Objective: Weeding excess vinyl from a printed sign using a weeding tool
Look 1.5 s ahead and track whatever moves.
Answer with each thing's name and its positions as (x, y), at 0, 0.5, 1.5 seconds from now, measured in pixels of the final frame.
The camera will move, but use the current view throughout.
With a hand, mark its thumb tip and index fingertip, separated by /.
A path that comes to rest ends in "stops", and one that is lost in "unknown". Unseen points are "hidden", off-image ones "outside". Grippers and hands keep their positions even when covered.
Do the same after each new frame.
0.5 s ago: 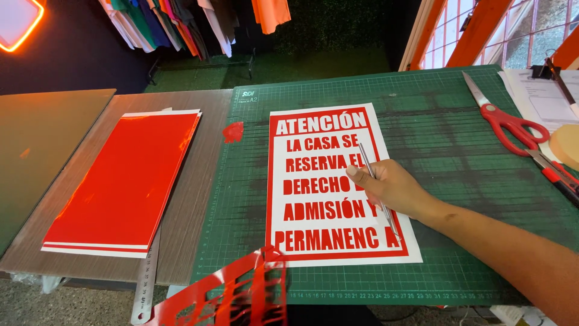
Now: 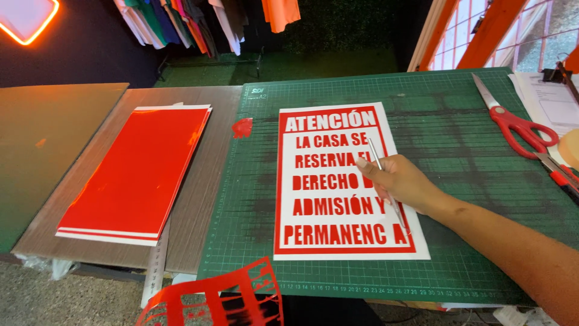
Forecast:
red vinyl scrap with letter cutouts: hidden (105, 314) (228, 195)
silver weeding tool: (386, 183) (422, 167) (429, 148)
right hand: (358, 160)/(381, 194) (390, 136)/(420, 168) (418, 108)/(408, 159)

